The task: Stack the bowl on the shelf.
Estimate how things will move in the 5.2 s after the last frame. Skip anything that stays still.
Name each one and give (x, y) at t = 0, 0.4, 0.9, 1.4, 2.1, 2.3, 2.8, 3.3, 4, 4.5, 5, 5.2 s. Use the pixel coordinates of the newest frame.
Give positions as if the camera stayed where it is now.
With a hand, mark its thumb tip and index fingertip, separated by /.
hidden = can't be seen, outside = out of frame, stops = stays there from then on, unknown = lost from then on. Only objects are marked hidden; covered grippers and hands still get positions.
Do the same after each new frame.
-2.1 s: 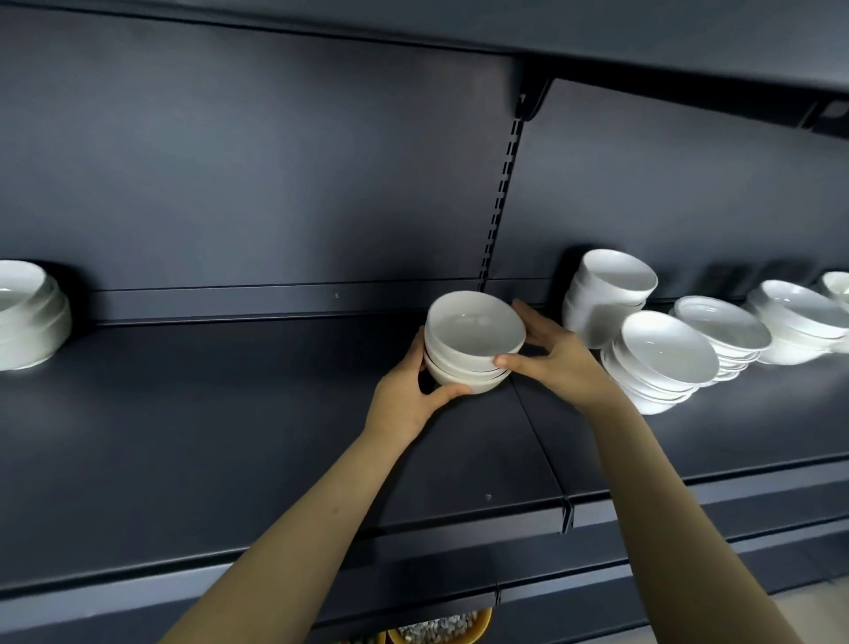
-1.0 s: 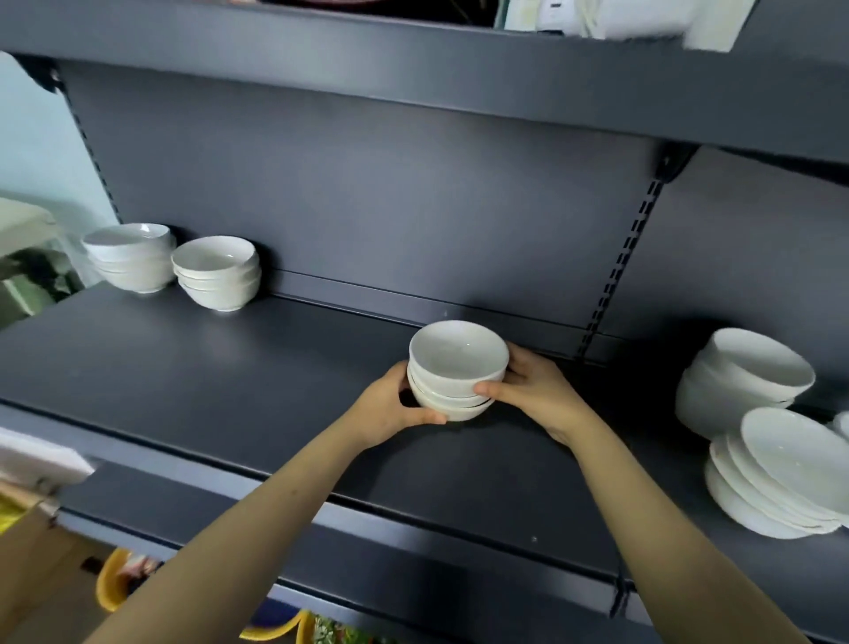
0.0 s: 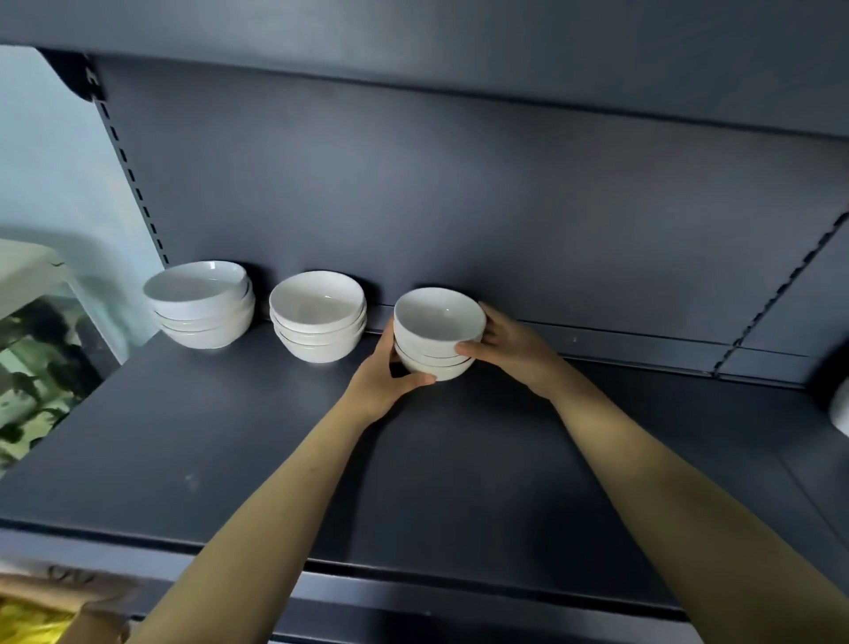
tall stack of narrow white bowls: (841, 406) (841, 406) (841, 406) (841, 406) (841, 406) (841, 406) (841, 406) (841, 406) outside (795, 393) (795, 395) (799, 411)
left hand: (436, 382)/(404, 311) (443, 378)/(408, 307) (445, 376)/(403, 304) (424, 388)/(391, 346) outside outside outside outside outside outside/(832, 383) outside/(781, 394) outside/(786, 405)
right hand: (455, 350)/(457, 308) (461, 350)/(461, 304) (463, 352)/(463, 304) (513, 383)/(525, 320) outside outside outside outside outside outside outside outside

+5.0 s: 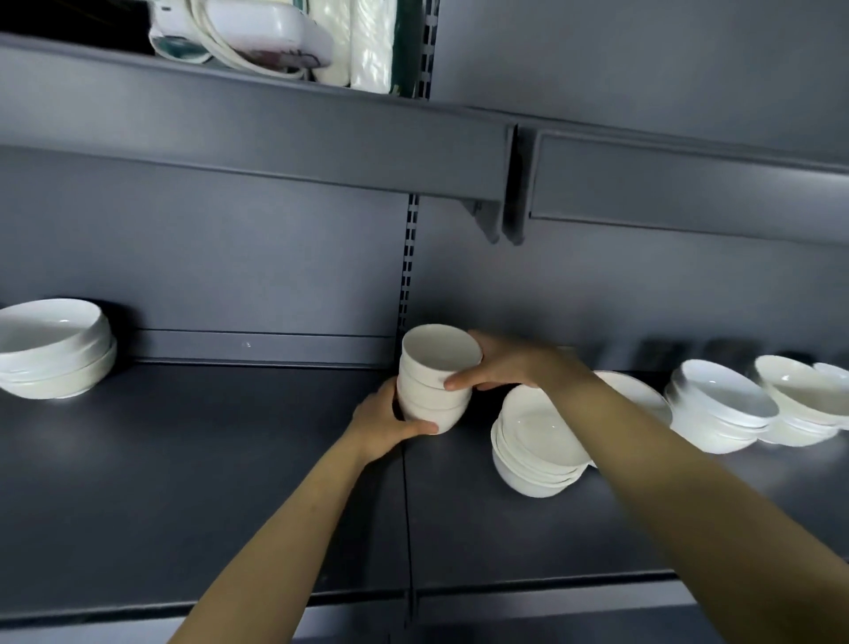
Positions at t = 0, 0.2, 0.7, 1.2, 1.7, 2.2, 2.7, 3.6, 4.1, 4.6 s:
tall stack of narrow white bowls: (436, 377) (433, 391) (412, 420) (410, 427) (406, 425) (386, 433) (311, 409) (338, 352) stops
left hand: (441, 428)/(410, 377) (427, 445)/(406, 386) (395, 484)/(386, 410) (400, 494)/(385, 419) (401, 491)/(376, 419) (394, 505)/(360, 436) (298, 476)/(281, 410) (315, 393)/(294, 363) (291, 415)/(287, 384) (456, 513)/(456, 438)
right hand: (441, 387)/(433, 348) (432, 404)/(425, 363) (404, 446)/(430, 377) (407, 453)/(430, 387) (414, 452)/(429, 386) (401, 463)/(408, 391) (300, 434)/(319, 370) (318, 357)/(341, 323) (329, 388)/(352, 347) (564, 566)/(565, 452)

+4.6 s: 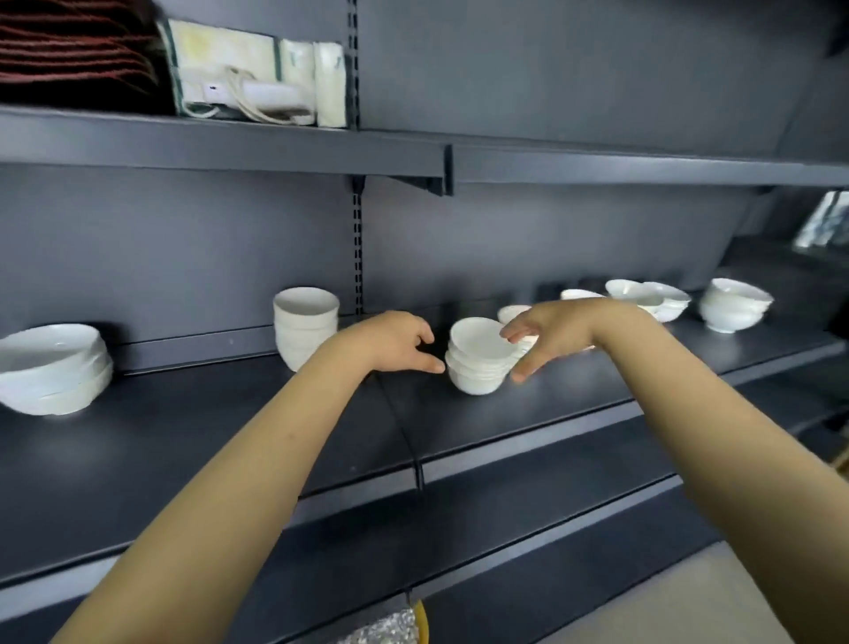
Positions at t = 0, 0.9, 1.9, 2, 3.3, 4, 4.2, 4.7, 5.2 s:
stack of white bowls: (580, 296) (580, 296) (600, 320) (606, 326) (623, 348) (488, 489) (413, 473) (272, 435) (190, 404)
left hand: (445, 370)/(433, 340) (636, 384)/(603, 352) (625, 345)/(573, 318) (633, 350)/(577, 323) (651, 383)/(596, 346) (546, 542)/(449, 484) (467, 518)/(379, 470) (308, 479)/(240, 428) (195, 453)/(156, 397)
right hand: (509, 375)/(499, 331) (730, 383)/(718, 345) (640, 331)/(624, 303) (641, 335)/(621, 303) (673, 354)/(636, 316) (574, 504)/(510, 437) (476, 487)/(427, 426) (307, 445)/(279, 396) (201, 424)/(194, 367)

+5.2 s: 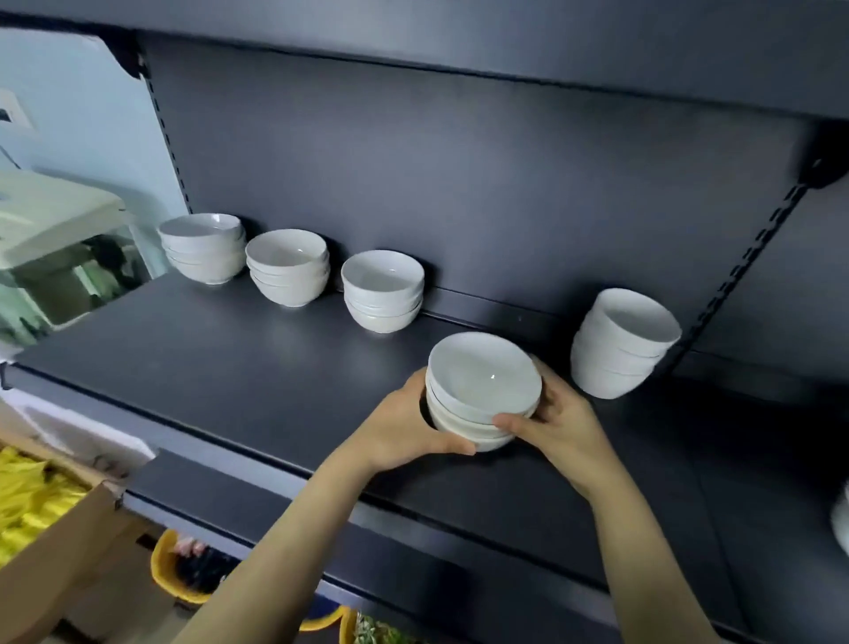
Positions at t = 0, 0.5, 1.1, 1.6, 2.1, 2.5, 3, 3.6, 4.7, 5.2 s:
stack of white bowls: (482, 389) (497, 341) (496, 319) (487, 314) stops
left hand: (475, 451)/(453, 364) (482, 381)/(477, 324) (479, 356)/(480, 303) (464, 357)/(451, 299) (595, 492)/(599, 415) outside outside outside outside outside
right hand: (492, 426)/(507, 359) (494, 352)/(520, 309) (491, 322)/(511, 288) (513, 331)/(520, 301) (718, 565)/(721, 461) outside unknown

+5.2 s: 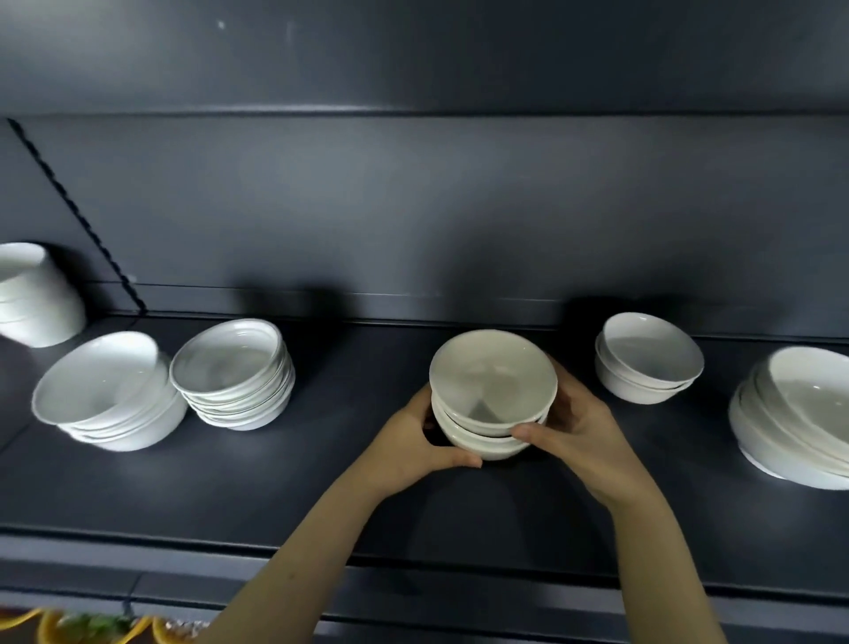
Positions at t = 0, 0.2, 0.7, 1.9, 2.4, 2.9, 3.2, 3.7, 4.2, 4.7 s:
tall stack of narrow white bowls: (34, 295) (34, 295) (34, 295) (34, 295) (34, 295) (26, 294) (43, 294) (64, 305) (96, 306) (100, 297)
stack of cream bowls: (491, 393) (445, 413) outside outside outside outside outside outside outside outside
left hand: (475, 463)/(461, 384) (436, 488)/(419, 407) outside/(4, 557) outside outside outside outside outside outside outside
right hand: (510, 437)/(521, 356) (461, 465)/(473, 370) outside/(29, 515) outside outside outside/(31, 290) outside/(41, 289) (4, 344)/(67, 308) (41, 344)/(107, 310) (57, 333)/(114, 300)

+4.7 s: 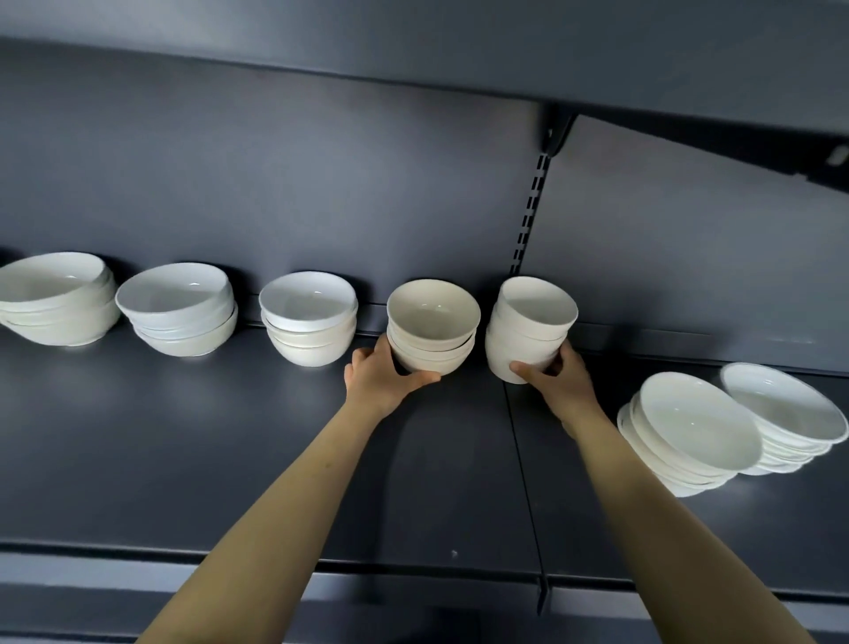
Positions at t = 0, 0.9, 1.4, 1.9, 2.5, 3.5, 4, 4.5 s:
left hand: (437, 372)/(396, 337) (439, 454)/(438, 392) (658, 601)/(640, 506) outside outside outside outside outside
right hand: (508, 366)/(535, 333) (556, 515)/(583, 432) outside outside outside outside outside outside

